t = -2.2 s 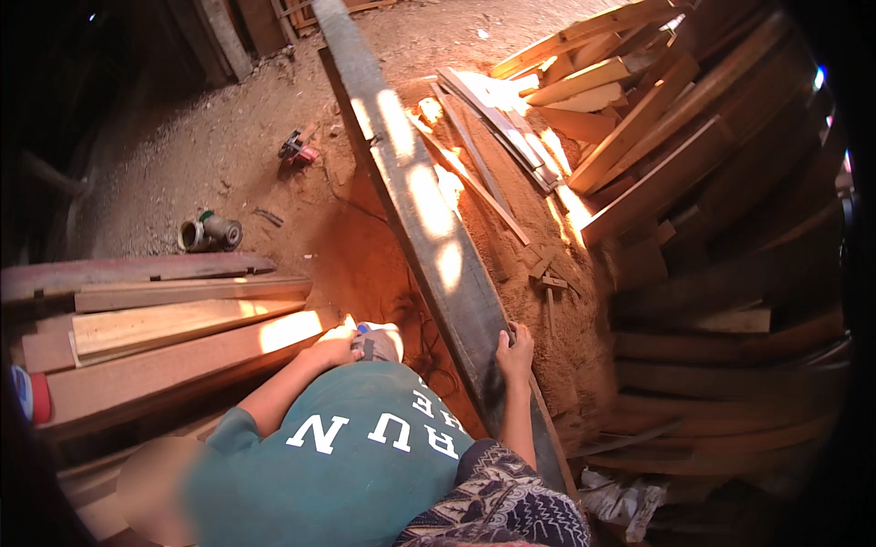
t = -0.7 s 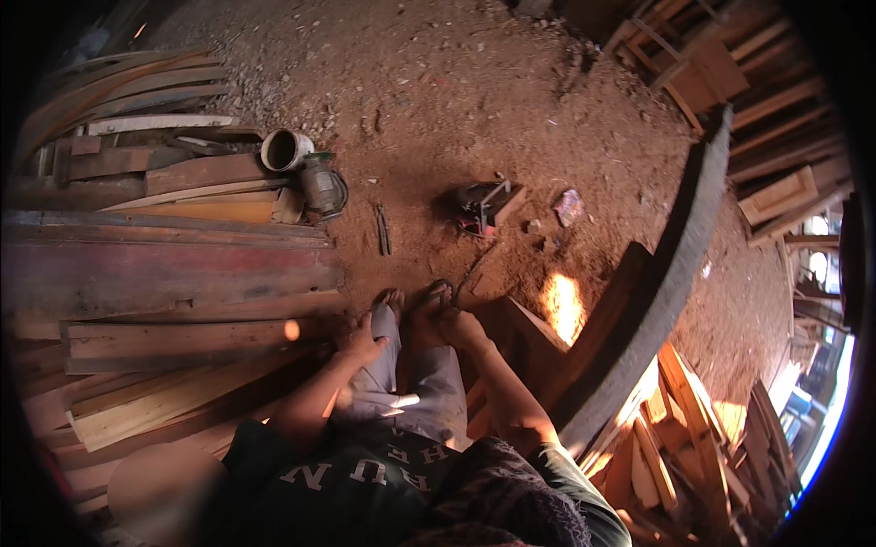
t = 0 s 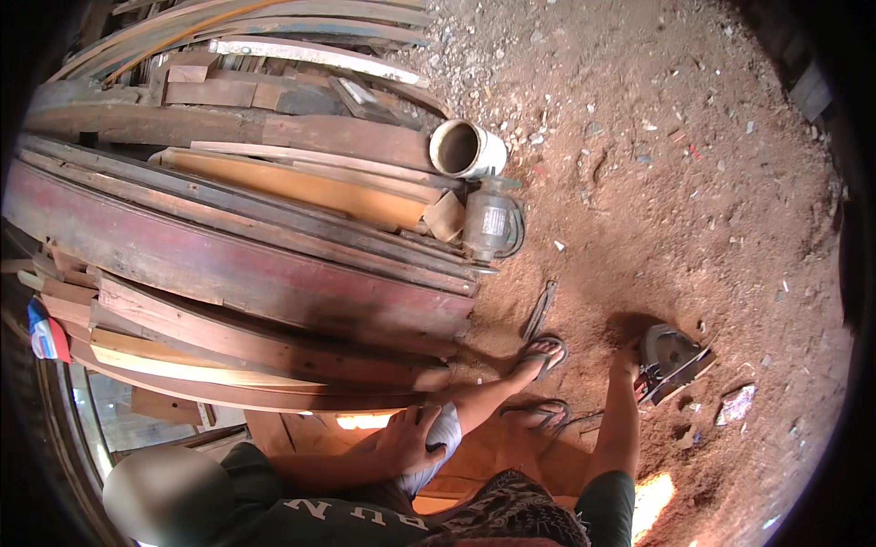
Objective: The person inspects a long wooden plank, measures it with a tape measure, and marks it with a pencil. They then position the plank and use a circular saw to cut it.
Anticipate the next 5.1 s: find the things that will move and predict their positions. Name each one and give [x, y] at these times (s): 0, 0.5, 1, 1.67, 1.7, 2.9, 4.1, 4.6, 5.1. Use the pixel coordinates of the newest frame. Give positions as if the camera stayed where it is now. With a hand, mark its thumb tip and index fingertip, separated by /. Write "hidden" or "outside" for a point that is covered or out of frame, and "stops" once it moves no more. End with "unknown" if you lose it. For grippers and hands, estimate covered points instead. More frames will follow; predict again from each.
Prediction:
red and grey circular saw: [662, 364] [647, 478] outside outside outside outside outside hidden hidden
small wooden block saw guide with metal rod: [686, 377] [645, 453] outside outside outside [519, 459] [481, 318] hidden hidden
left hand: [444, 448]/[438, 407] [514, 428]/[523, 397] [497, 509]/[503, 485] [519, 530]/[536, 516] [516, 532]/[533, 520] [532, 465]/[535, 447] [436, 317]/[438, 293] unknown
right hand: [628, 353]/[640, 331] [633, 475]/[644, 463] outside outside outside outside outside unknown

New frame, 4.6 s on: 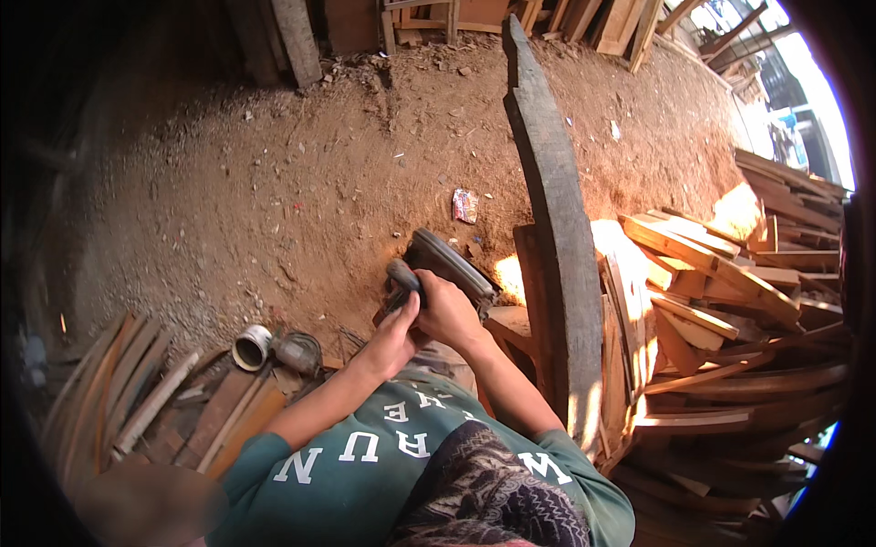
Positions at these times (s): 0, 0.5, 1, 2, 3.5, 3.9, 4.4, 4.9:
red and grey circular saw: [431, 280] [421, 186] [457, 138] [404, 111] [488, 44] [501, 61] stops
left hand: [411, 294]/[435, 292] [411, 175]/[409, 184] [451, 144]/[451, 147] [414, 112]/[408, 135] [506, 38]/[532, 35] [501, 50]/[515, 46] stops
right hand: [415, 302]/[418, 276] [448, 226]/[472, 220] [459, 148]/[457, 168] [410, 101]/[408, 123] [471, 34]/[480, 43] [486, 53]/[489, 59] [480, 63]/[479, 67] [486, 57]/[487, 62]

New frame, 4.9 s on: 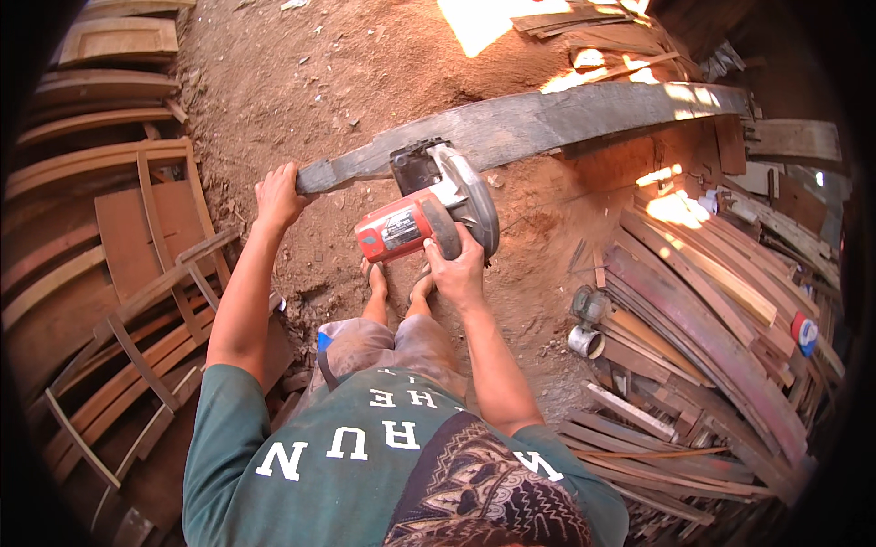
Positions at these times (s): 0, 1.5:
red and grey circular saw: [431, 212] [419, 170]
right hand: [429, 241]/[433, 236] [396, 195]/[408, 181]

